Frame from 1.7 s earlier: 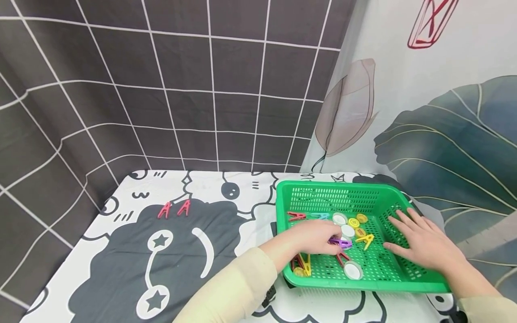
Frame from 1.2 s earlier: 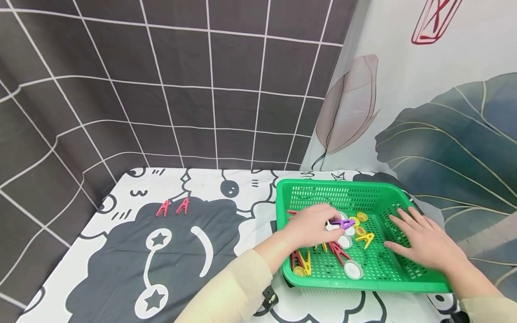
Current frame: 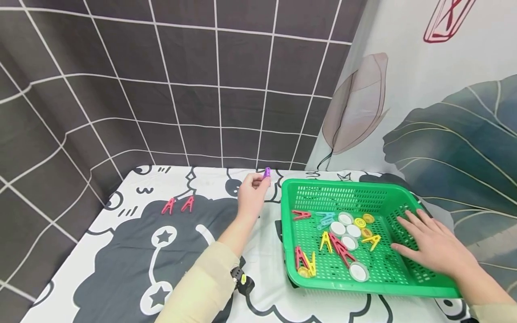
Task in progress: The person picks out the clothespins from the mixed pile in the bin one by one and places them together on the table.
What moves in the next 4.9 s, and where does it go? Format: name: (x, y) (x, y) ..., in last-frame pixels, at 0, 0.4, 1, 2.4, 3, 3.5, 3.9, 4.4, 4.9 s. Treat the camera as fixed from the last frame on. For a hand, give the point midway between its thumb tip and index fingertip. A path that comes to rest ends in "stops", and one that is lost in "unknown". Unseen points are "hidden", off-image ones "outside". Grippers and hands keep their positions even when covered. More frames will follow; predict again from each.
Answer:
purple clothespin: (267, 173) (241, 182) (211, 197) (214, 201) stops
left hand: (271, 179) (245, 185) (215, 200) (216, 205) (241, 186) (264, 182) (283, 186) (310, 202) (324, 218)

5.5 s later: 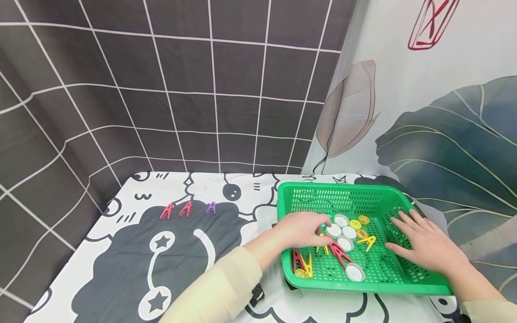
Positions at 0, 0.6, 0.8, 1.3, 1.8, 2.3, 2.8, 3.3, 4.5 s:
yellow clothespin: (307, 266) (307, 266) (307, 266) (307, 266) (307, 266) (307, 266) (307, 266) (311, 274) (322, 273)
left hand: (337, 237) (346, 246) (344, 252) (349, 259) (342, 263) (335, 269) (326, 271) (324, 278) (322, 274)

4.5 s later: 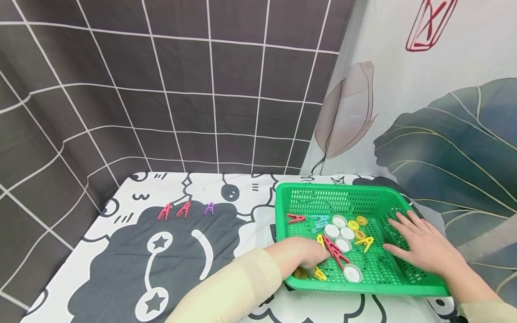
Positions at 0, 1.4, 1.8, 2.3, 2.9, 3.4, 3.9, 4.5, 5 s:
yellow clothespin: (320, 274) (337, 263) (342, 247) (319, 200) (265, 182) (238, 194) (234, 200) (234, 205) (234, 206)
left hand: (320, 275) (341, 268) (349, 252) (329, 203) (272, 183) (245, 193) (239, 201) (239, 207) (239, 208)

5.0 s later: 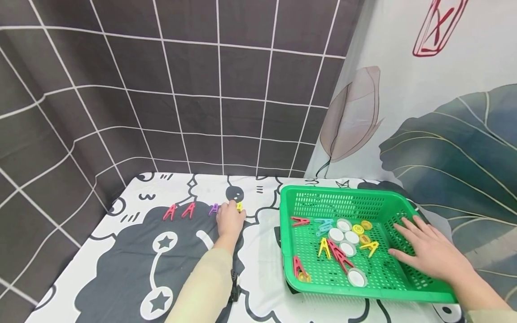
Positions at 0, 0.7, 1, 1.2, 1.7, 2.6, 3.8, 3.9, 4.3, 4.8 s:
red clothespin: (299, 266) (299, 266) (299, 266) (299, 266) (299, 266) (299, 266) (299, 266) (299, 266) (307, 268) (309, 272)
orange-yellow button: (304, 277) (304, 277) (304, 277) (304, 277) (304, 277) (304, 277) (304, 277) (304, 277) (324, 279) (329, 280)
left hand: (243, 209) (243, 209) (245, 201) (254, 192) (292, 186) (337, 227) (328, 273) (327, 275) (337, 272) (337, 276)

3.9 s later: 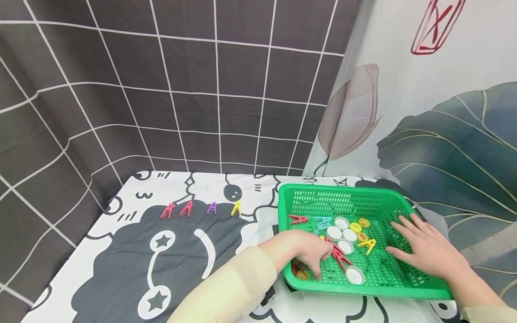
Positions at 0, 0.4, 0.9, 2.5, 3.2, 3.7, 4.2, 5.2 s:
red clothespin: (296, 266) (305, 266) (308, 270) hidden (332, 257) (335, 248) (334, 227) (328, 214)
orange-yellow button: (302, 275) (322, 277) stops
left hand: (326, 273) (335, 270) (335, 274) (333, 275) (339, 272) (347, 261) (348, 237) (340, 223)

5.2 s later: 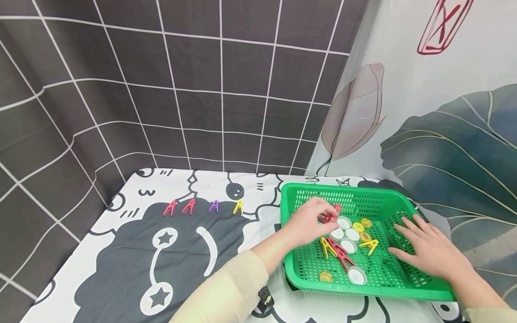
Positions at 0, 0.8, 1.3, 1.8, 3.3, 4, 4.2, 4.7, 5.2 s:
red clothespin: (331, 214) (313, 204) (299, 199) (269, 201) (195, 212) (170, 221) (162, 223) (162, 227) (163, 228)
left hand: (343, 223) (322, 213) (307, 208) (277, 209) (201, 220) (177, 227) (171, 229) (167, 237) (166, 238)

